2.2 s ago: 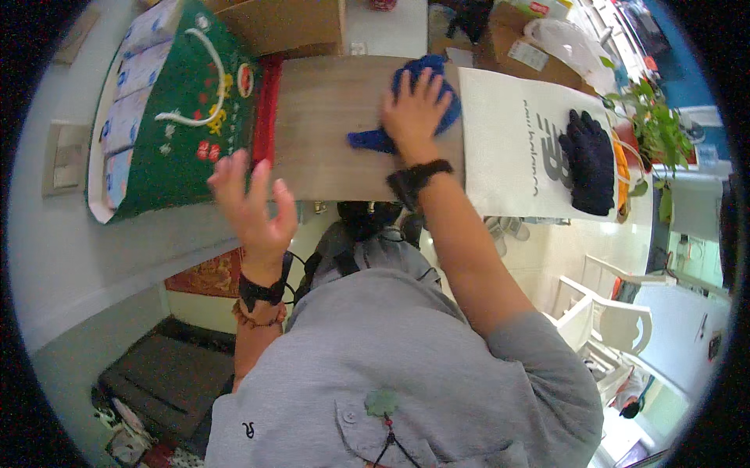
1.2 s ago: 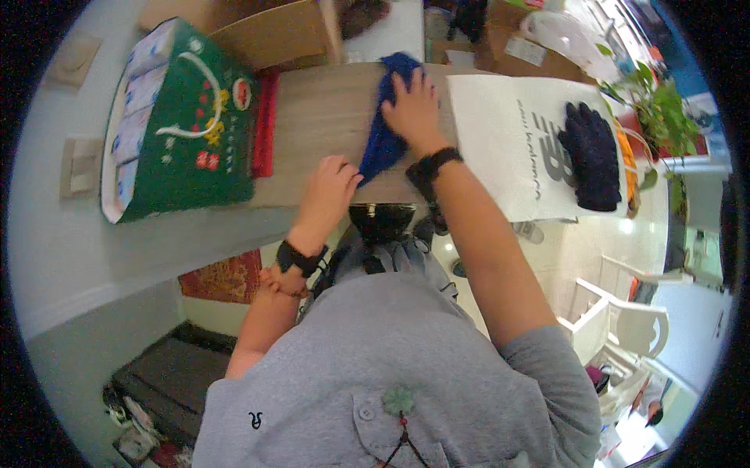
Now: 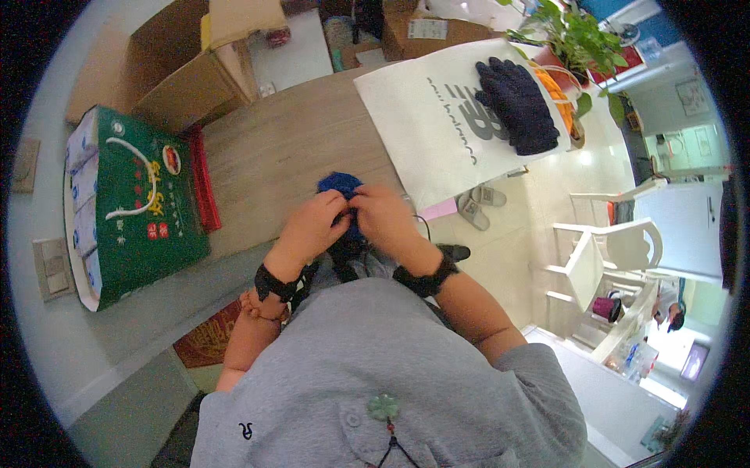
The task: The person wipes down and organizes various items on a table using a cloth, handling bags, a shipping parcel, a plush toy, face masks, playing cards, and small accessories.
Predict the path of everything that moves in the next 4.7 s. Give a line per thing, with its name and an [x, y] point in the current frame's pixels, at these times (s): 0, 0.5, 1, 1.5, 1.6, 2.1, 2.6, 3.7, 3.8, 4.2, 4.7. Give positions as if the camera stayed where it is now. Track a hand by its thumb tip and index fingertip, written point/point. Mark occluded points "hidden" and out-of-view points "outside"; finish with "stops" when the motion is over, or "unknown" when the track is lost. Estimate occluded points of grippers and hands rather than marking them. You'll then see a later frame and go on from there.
blue cleaning cloth: [343, 208] [553, 167] [521, 164] [559, 143] [544, 145] [443, 247] [412, 195] [465, 163] [461, 142] [439, 136] [439, 136]
white New Balance paper bag: [455, 117] [453, 121] [445, 117] [296, 123] [285, 136] [318, 180] [297, 160] [306, 156] stops
pair of dark knit gloves: [517, 105] [514, 103] [508, 103] [558, 65] [534, 83] [528, 88] [528, 88] [528, 88] [528, 88] [524, 86] [524, 68]
left hand: [345, 217]/[341, 206] [407, 195]/[401, 165] [398, 144]/[392, 139] [211, 217]/[202, 200] [210, 229]/[202, 212] [233, 231]/[227, 220] [255, 216]/[232, 196] [289, 218]/[267, 192] [288, 216]/[268, 189] [283, 219]/[263, 192] [301, 200]/[275, 159]
right hand: [362, 212]/[351, 201] [543, 115]/[570, 106] [524, 120]/[535, 121] [575, 95]/[582, 96] [556, 103]/[568, 105] [429, 204]/[429, 197] [403, 159]/[403, 154] [483, 116]/[487, 106] [484, 99]/[487, 95] [550, 88]/[576, 91] [517, 63]/[536, 58]

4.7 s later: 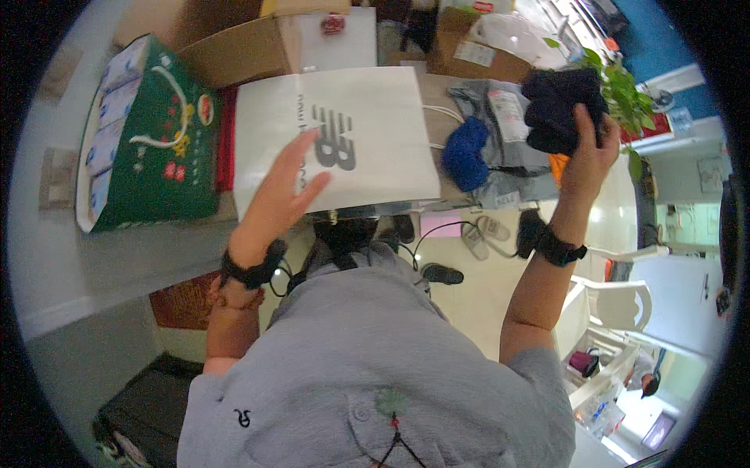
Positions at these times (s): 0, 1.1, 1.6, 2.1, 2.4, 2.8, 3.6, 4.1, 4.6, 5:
blue cleaning cloth: [466, 154] [466, 154] [466, 154] [466, 154] [466, 154] [466, 154] [487, 156] [447, 195] [431, 175] [445, 183]
pair of dark knit gloves: [564, 110] [294, 162] [312, 168] [260, 98] [254, 117] [250, 121] [242, 121] stops
left hand: [326, 177]/[311, 133] [286, 202]/[277, 180] [290, 202]/[280, 181] [276, 205]/[270, 178] [275, 209]/[268, 181] [274, 210]/[270, 178] [358, 196]/[355, 154] [437, 201]/[432, 170] [433, 182]/[415, 159] [440, 203]/[437, 164]
right hand: [558, 104]/[576, 105] [314, 147]/[321, 131] [328, 144]/[349, 125] [266, 84]/[278, 76] [251, 116]/[282, 87] [251, 121]/[262, 98] [496, 163]/[513, 144] [462, 210]/[464, 175] [518, 161]/[544, 147] [520, 166]/[550, 152]

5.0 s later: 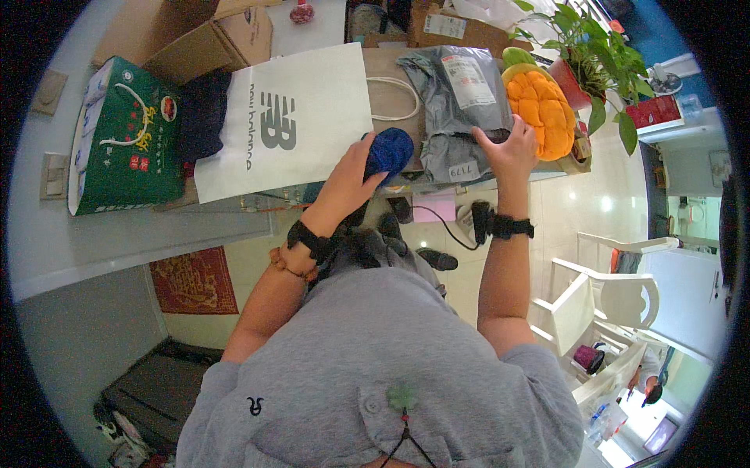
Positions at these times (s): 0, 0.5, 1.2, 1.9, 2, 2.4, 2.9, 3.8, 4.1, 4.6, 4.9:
blue cleaning cloth: [388, 154] [403, 134] [402, 135] [401, 135] [401, 135] [401, 135] [401, 135] [357, 136] [316, 117] [317, 91] [319, 92]
grey plastic shipping parcel: [462, 111] [455, 113] [355, 82] [267, 127] [273, 124] [271, 127] [268, 123] [290, 128] [288, 131] stops
left hand: [382, 176]/[375, 135] [396, 165]/[394, 129] [352, 142]/[323, 98] [219, 163]/[197, 136] [227, 148]/[213, 119] [255, 132]/[264, 131] [268, 138]/[265, 119] [334, 170]/[305, 132] [337, 175]/[303, 139] stops
right hand: [480, 132]/[516, 115] [464, 150]/[507, 129] [372, 145]/[429, 95] [307, 109]/[331, 109] [301, 109]/[316, 115] [265, 127]/[273, 134] [284, 149]/[286, 129] [332, 146]/[313, 120] [300, 116]/[286, 106] [311, 83]/[303, 78] [310, 66]/[305, 63]

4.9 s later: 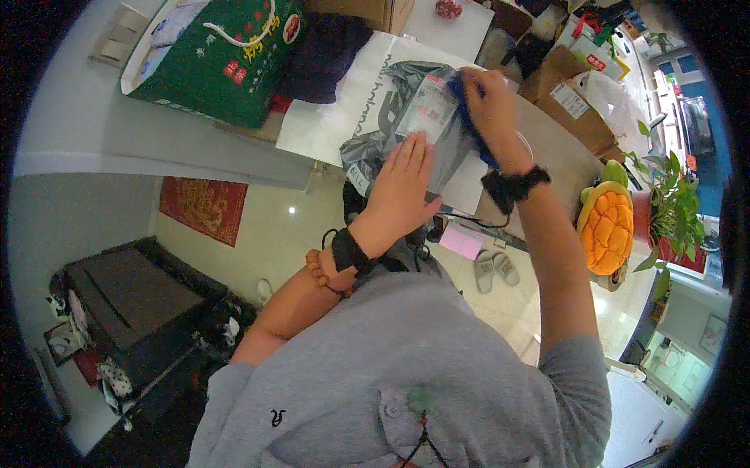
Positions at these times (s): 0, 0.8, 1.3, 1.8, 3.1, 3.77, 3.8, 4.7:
blue cleaning cloth: [468, 113] [463, 165] [450, 134] [470, 109] [514, 166] [468, 176] [466, 173] [456, 167]
grey plastic shipping parcel: [412, 129] [423, 129] [418, 126] [413, 125] [424, 130] [451, 153] [450, 153] [436, 160]
left hand: [439, 199]/[429, 147] [437, 208]/[432, 158] [432, 215]/[445, 172] [438, 214]/[449, 169] [406, 196]/[439, 160] [398, 145]/[380, 121] [400, 147]/[377, 119] [405, 162]/[369, 125]
right hand: [467, 80]/[463, 73] [451, 149]/[449, 138] [426, 131]/[414, 117] [453, 70]/[452, 62] [538, 143]/[540, 134] [409, 166]/[412, 135] [406, 166]/[407, 137] [450, 142]/[444, 126]

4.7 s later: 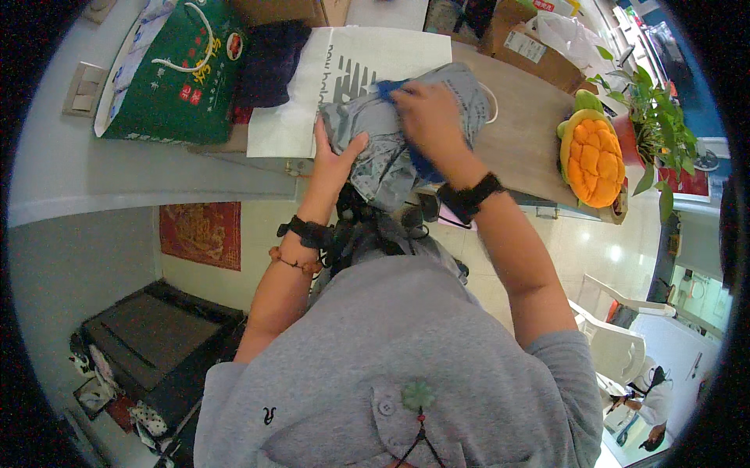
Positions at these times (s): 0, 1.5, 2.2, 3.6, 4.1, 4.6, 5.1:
blue cleaning cloth: [415, 129] [534, 152] [534, 152] [400, 89] [479, 86] [506, 117] [548, 158]
grey plastic shipping parcel: [396, 129] [410, 118] [423, 101] [437, 99] [425, 109] [431, 108] [426, 103]
left hand: [365, 137]/[326, 113] [359, 179]/[386, 147] [318, 33]/[318, 25] [381, 129]/[366, 87] [380, 122]/[357, 89] [384, 123]/[357, 87] [381, 150]/[368, 89]
right hand: [405, 108]/[396, 95] [464, 161]/[476, 124] [530, 61]/[527, 55] [349, 89]/[354, 79] [482, 79]/[487, 82] [507, 102]/[519, 97] [479, 126]/[497, 124]

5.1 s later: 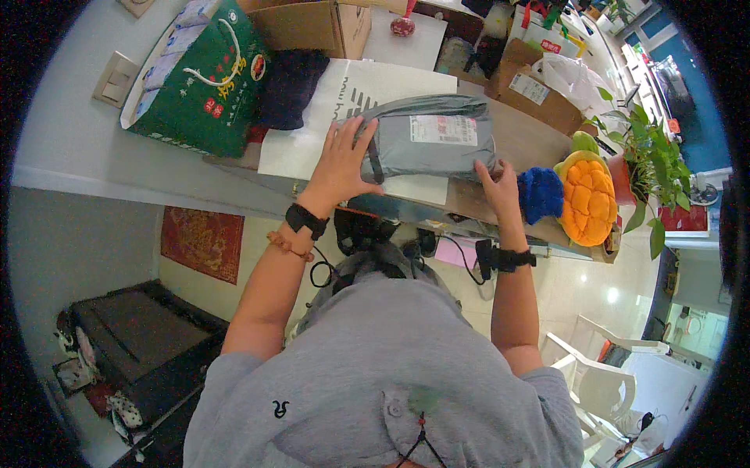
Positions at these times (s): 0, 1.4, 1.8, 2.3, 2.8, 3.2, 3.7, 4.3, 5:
blue cleaning cloth: [540, 194] [540, 194] [540, 194] [540, 194] [540, 194] [540, 194] [540, 194] [540, 194] [493, 183]
grey plastic shipping parcel: [428, 140] [436, 126] [384, 125] [391, 157] [347, 176] [361, 159] [335, 100] [348, 97] [340, 101]
left hand: [382, 182]/[374, 123] [399, 182]/[391, 125] [369, 153]/[383, 151] [375, 156]/[365, 142] [273, 117]/[338, 104] [345, 123]/[354, 119] [326, 101]/[312, 79] [353, 131]/[343, 97] [436, 200]/[448, 161]
right hand: [476, 164]/[494, 162] [498, 159]/[453, 119] [394, 182]/[408, 117] [411, 173]/[411, 138] [409, 219]/[386, 167] [363, 200]/[371, 163] [327, 103]/[341, 92] [351, 100]/[365, 88] [481, 196]/[489, 182]

